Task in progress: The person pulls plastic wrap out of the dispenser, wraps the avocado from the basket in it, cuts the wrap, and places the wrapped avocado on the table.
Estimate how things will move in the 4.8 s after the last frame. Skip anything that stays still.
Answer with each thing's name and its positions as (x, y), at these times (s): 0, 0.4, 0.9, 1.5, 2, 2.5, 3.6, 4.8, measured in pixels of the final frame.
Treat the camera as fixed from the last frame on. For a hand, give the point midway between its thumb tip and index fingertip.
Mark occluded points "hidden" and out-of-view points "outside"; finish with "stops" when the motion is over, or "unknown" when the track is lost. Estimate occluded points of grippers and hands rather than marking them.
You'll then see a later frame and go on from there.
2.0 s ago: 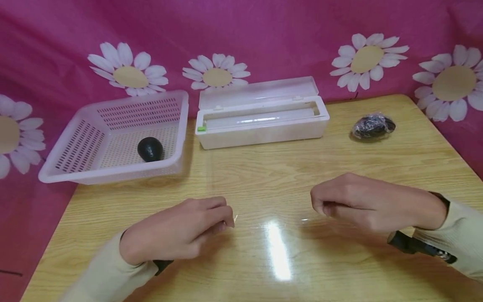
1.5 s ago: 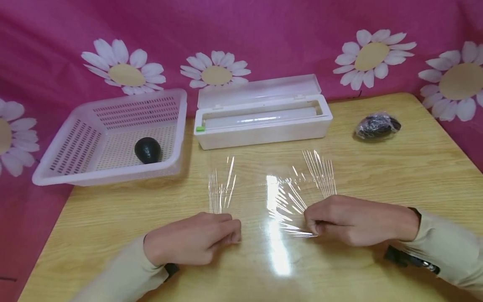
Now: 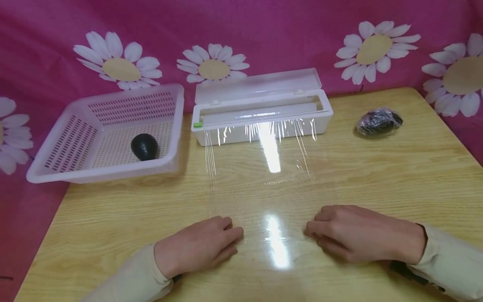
left hand: (239, 243) (238, 245) (240, 231) (237, 193) (236, 190) (235, 190) (217, 177) (169, 148)
right hand: (312, 236) (315, 239) (309, 224) (294, 177) (291, 178) (293, 179) (300, 178) (308, 183)

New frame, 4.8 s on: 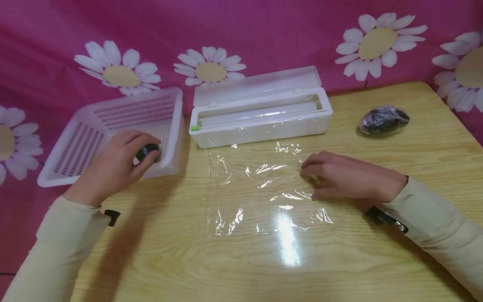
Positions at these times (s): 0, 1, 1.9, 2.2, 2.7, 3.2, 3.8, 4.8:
dark green avocado: (148, 152) (148, 152) (148, 151) (148, 150) (150, 148) (147, 139) (142, 130) (154, 127)
left hand: (166, 152) (152, 139) (156, 145) (156, 146) (161, 145) (160, 140) (156, 130) (166, 123)

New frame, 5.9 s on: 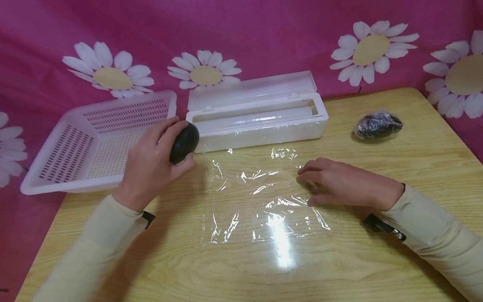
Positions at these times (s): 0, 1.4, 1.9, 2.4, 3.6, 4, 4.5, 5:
dark green avocado: (183, 143) (249, 187) (258, 194) (264, 193) stops
left hand: (194, 139) (259, 189) (268, 195) (273, 196) (265, 193) (248, 192) (238, 214) (223, 234)

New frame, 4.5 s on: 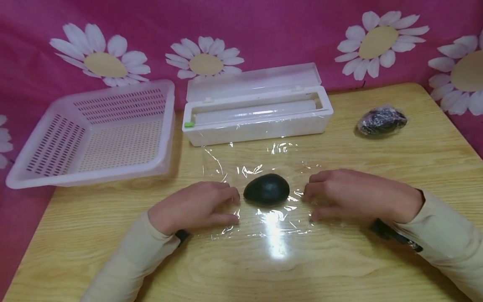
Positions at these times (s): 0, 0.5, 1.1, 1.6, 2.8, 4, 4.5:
clear plastic wrap sheet: (263, 182) (263, 182) (263, 182) (263, 181) (264, 177) (264, 168) (265, 167)
left hand: (240, 211) (225, 231) (223, 241) (222, 236) (218, 221) (225, 193) (226, 188)
right hand: (307, 209) (326, 232) (334, 221) (334, 221) (337, 214) (335, 190) (334, 185)

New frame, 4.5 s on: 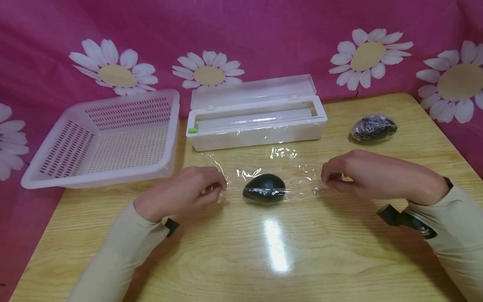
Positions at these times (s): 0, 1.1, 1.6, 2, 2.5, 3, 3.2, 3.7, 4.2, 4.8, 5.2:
dark green avocado: (265, 189) (265, 189) (265, 189) (266, 186) (265, 185) (265, 181) (264, 181) (266, 179) (266, 177) (264, 173) (264, 169)
clear plastic wrap sheet: (263, 170) (266, 168) (264, 168) (263, 167) (264, 168) (263, 163) (263, 162) (262, 161) stops
left hand: (227, 189) (256, 171) (260, 173) (260, 172) (266, 168) (267, 181) (266, 181) (267, 173) (265, 171) stops
right hand: (328, 186) (283, 164) (271, 175) (267, 184) (268, 184) (268, 180) (267, 178) (266, 184) (269, 183) (268, 174) (270, 172)

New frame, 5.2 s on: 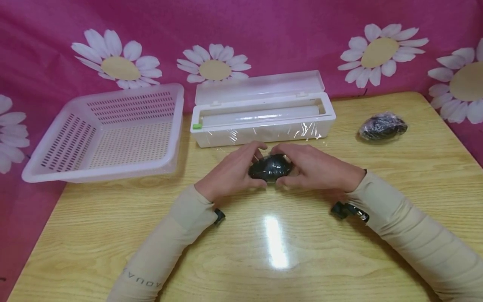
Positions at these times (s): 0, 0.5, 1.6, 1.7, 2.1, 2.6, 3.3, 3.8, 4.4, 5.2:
left hand: (270, 166) (267, 169) (266, 165) (266, 164) (266, 162) (263, 161) (249, 157) (231, 153) (229, 156) (216, 140)
right hand: (276, 170) (275, 168) (277, 168) (278, 167) (277, 162) (277, 157) (276, 157) (280, 150) (310, 119) (323, 115)

